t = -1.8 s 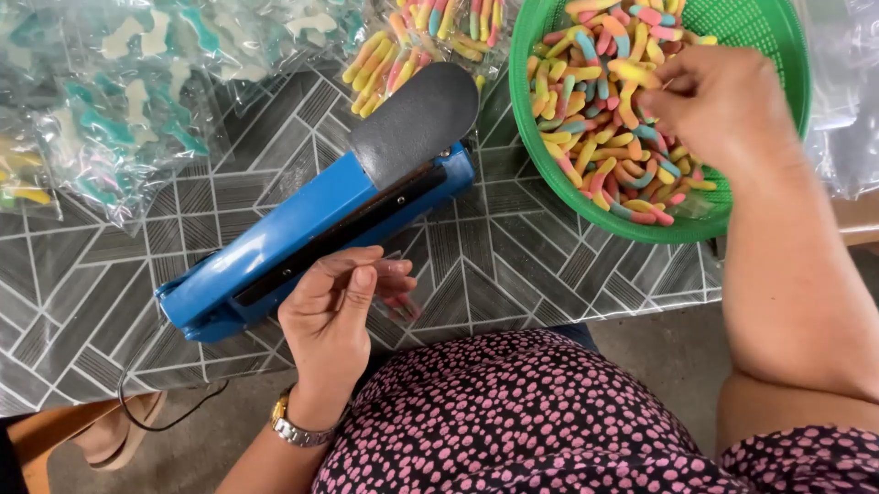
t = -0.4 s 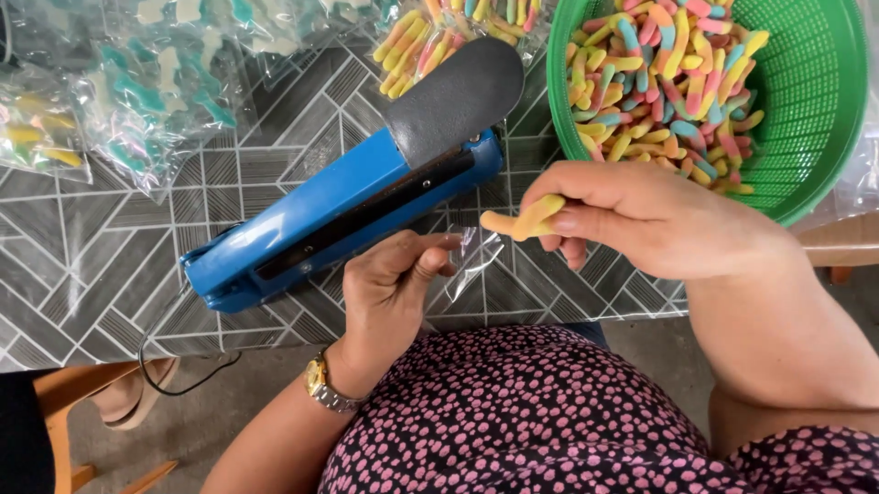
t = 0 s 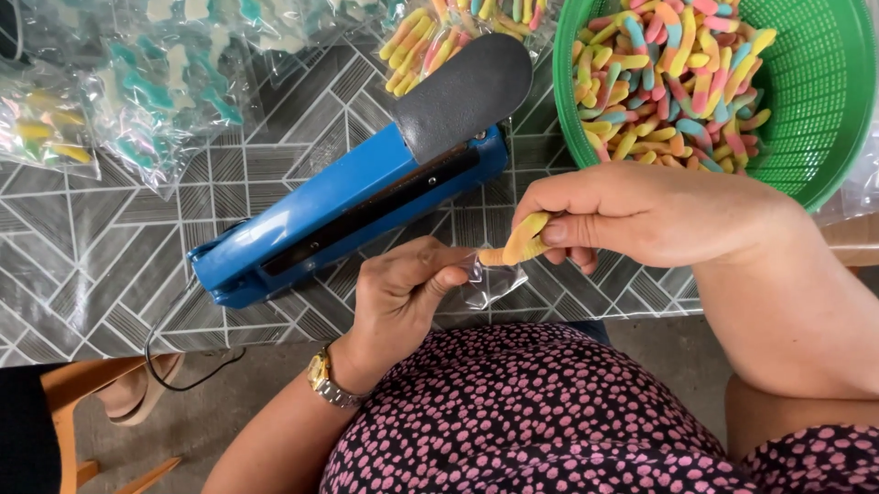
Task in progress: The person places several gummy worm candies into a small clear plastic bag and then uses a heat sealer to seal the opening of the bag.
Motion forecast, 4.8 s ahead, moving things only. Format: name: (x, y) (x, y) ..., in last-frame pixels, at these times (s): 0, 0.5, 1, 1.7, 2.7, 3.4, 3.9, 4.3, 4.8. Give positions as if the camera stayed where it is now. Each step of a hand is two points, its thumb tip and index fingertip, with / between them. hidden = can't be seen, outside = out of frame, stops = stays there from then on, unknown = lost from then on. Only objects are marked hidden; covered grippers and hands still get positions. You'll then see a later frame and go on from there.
small clear plastic bag: (483, 283) (468, 277) (458, 271) (429, 275) (433, 278) (439, 282) (442, 278) (438, 272) (436, 281)
pair of yellow-orange gummy worms: (516, 242) (504, 235) (480, 248) (452, 218) (466, 236) (473, 246) (470, 246) stops
green and pink gummy worm: hidden hidden hidden (629, 69) (480, 211) (477, 229) (451, 239) (451, 228) (449, 240)
left hand: (462, 277)/(477, 255) (461, 264)/(471, 236) (472, 271)/(477, 243) (447, 245)/(442, 211) (452, 256)/(455, 222) (461, 259)/(463, 221) (469, 256)/(469, 223) (462, 254)/(451, 211) (453, 246)/(419, 174)
right hand: (545, 234)/(521, 261) (520, 236)/(491, 197) (498, 238)/(473, 220) (634, 61)/(642, 44) (514, 215)/(486, 195) (519, 204)/(486, 208) (480, 228)/(467, 227) (467, 216)/(448, 189) (456, 231)/(439, 233)

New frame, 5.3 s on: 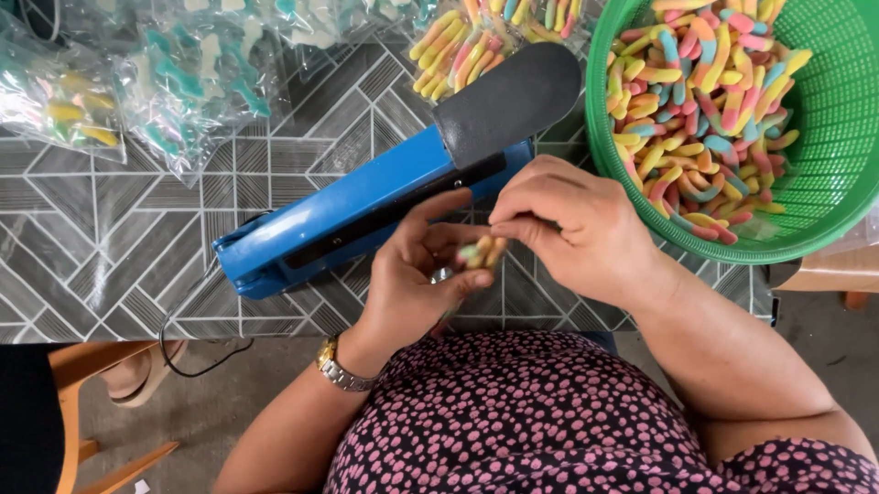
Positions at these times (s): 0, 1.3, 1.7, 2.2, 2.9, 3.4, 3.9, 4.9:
small clear plastic bag: (467, 269) (477, 271) (484, 273) (484, 269) (501, 256) (491, 273) (490, 256) (458, 355)
pair of yellow-orange gummy worms: (489, 251) (488, 260) (498, 266) (497, 263) (512, 248) (507, 261) hidden hidden
green and pink gummy worm: (470, 254) (473, 252) (480, 259) (479, 256) (484, 256) (488, 257) (486, 246) hidden
left hand: (492, 280)/(466, 199) (492, 286)/(493, 254) (507, 286)/(498, 267) (500, 285)/(499, 260) (494, 263)/(501, 244) (503, 274)/(499, 263) (505, 274)/(481, 226) (441, 380)/(461, 347)
right hand: (493, 220)/(499, 223) (494, 255)/(491, 236) (497, 230)/(504, 238) (512, 230)/(524, 234) (514, 221)/(516, 232) (506, 248)/(502, 246) (491, 243)/(494, 237) (473, 354)/(486, 348)

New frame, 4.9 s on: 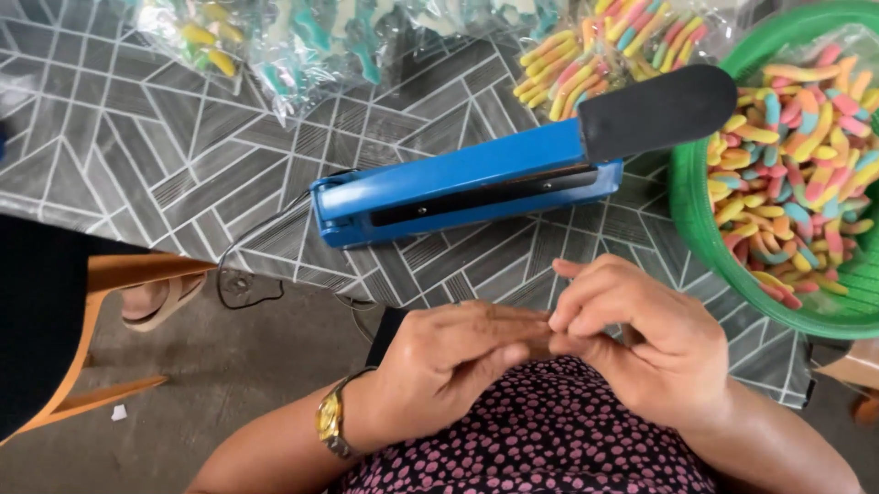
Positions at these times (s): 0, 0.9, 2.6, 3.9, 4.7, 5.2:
small clear plastic bag: (544, 336) (479, 254) (464, 253) stops
blue heat sealer with black handle: (492, 178) (492, 178) (485, 187) (479, 194) stops
left hand: (525, 354)/(547, 330) (497, 244)/(494, 251) (469, 248)/(481, 247) (476, 324)/(513, 267) stops
right hand: (558, 338)/(572, 336) (466, 283)/(457, 222) (540, 48)/(598, 20) (561, 89)/(556, 65) (568, 90)/(555, 66) (564, 87)/(559, 88)

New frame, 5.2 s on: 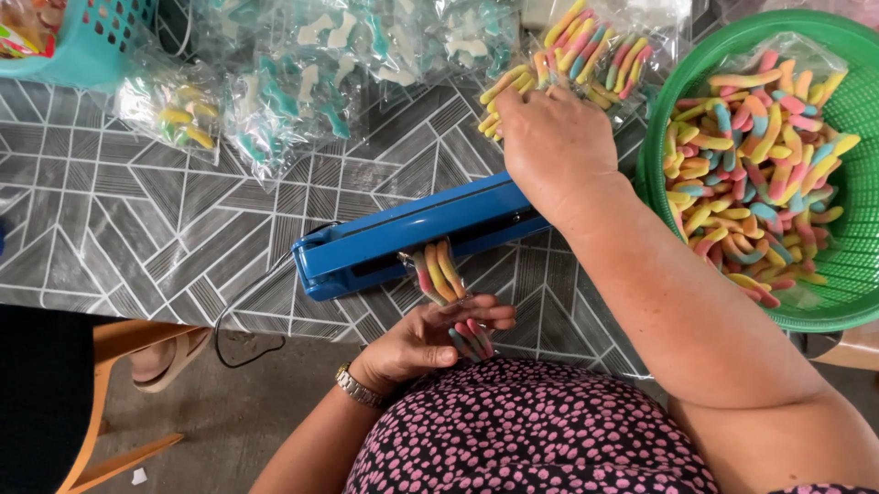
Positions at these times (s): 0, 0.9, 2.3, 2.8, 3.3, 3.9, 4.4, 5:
small clear plastic bag: (448, 294) (449, 292) (447, 291) (448, 293) (432, 254) (448, 294) (442, 297) (495, 303)
pair of yellow-orange gummy worms: (444, 272) (443, 271) (443, 273) (441, 273) (435, 250) (441, 273) (436, 277) (507, 307)
green and pink gummy worm: (423, 276) (424, 275) (424, 278) (422, 278) (421, 278) (420, 278) (417, 277) (487, 304)
left hand: (456, 356)/(493, 301) (457, 356)/(491, 300) (456, 344)/(485, 281) (457, 343)/(493, 302) (457, 344)/(471, 317) (457, 336)/(499, 305) (457, 302)/(478, 316) (523, 342)/(537, 330)
right hand: (518, 121)/(515, 121) (502, 123)/(517, 120) (520, 138)/(545, 155) (499, 287)/(458, 252) (437, 287)/(422, 258) (425, 232)/(472, 277) (445, 261)/(427, 256) (522, 292)/(541, 232)

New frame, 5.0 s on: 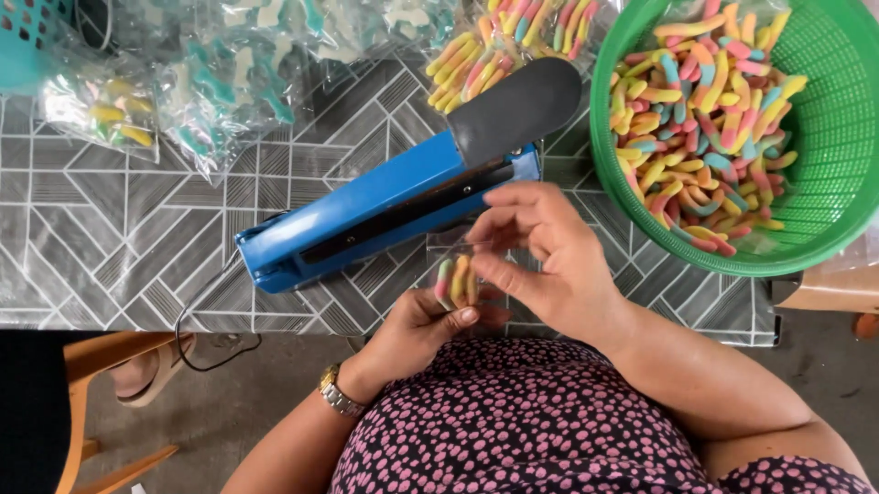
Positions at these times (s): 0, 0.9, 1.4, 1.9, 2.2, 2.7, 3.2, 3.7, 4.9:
small clear plastic bag: (461, 280) (570, 279) (519, 121) (481, 4) stops
pair of yellow-orange gummy worms: (464, 280) (595, 276) hidden hidden hidden hidden hidden hidden hidden
green and pink gummy worm: (444, 279) (571, 269) hidden hidden hidden hidden hidden hidden hidden
small clear plastic bag: hidden hidden hidden hidden hidden hidden hidden (759, 136) (523, 273)
left hand: (486, 314)/(501, 302) (459, 287)/(457, 284) (447, 298)/(449, 290) (446, 318)/(470, 319) (472, 338)/(480, 327) (474, 339)/(479, 327) (482, 345)/(488, 325) (521, 329)/(523, 286) (517, 257)/(523, 269)
right hand: (474, 262)/(489, 198) (618, 260)/(603, 260) unknown

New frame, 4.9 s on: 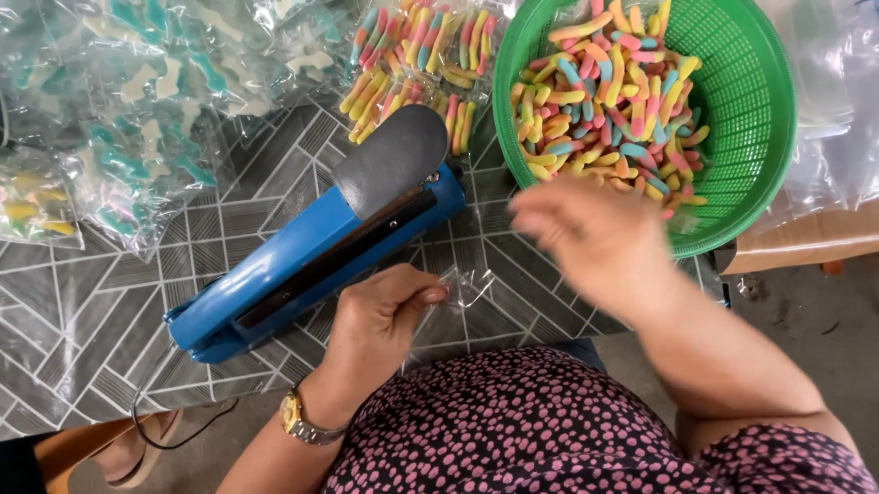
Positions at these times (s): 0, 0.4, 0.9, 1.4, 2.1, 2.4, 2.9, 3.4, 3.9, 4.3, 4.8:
small clear plastic bag: (453, 299) (436, 314) (440, 314) (440, 310) (447, 312) (456, 302) (449, 303) (458, 296) (448, 292) (440, 287) (448, 298)
pair of yellow and pink gummy worms: hidden hidden (604, 147) (626, 157) (508, 238) (478, 252) (469, 268) (464, 273) (460, 277) (453, 272) (470, 282)
yellow and orange gummy worm: hidden hidden hidden hidden hidden hidden hidden hidden (621, 93) (623, 120) (482, 242)
left hand: (445, 285)/(453, 295) (431, 285)/(450, 280) (442, 291)/(456, 285) (444, 286)/(460, 274) (445, 291)/(462, 277) (454, 293)/(459, 274) (455, 292)/(468, 275) (468, 296)/(470, 270) (450, 292)/(444, 281) (442, 288)/(432, 278) (455, 299)/(444, 289)
right hand: (518, 217)/(515, 217) (568, 183)/(540, 144) (615, 151)/(610, 133) (630, 163)/(633, 145) (523, 236)/(511, 215) (489, 263)/(483, 237) (486, 269)/(465, 244) (476, 272)/(474, 255) (606, 117)/(613, 79) (637, 87)/(633, 80) (490, 222)/(479, 205)

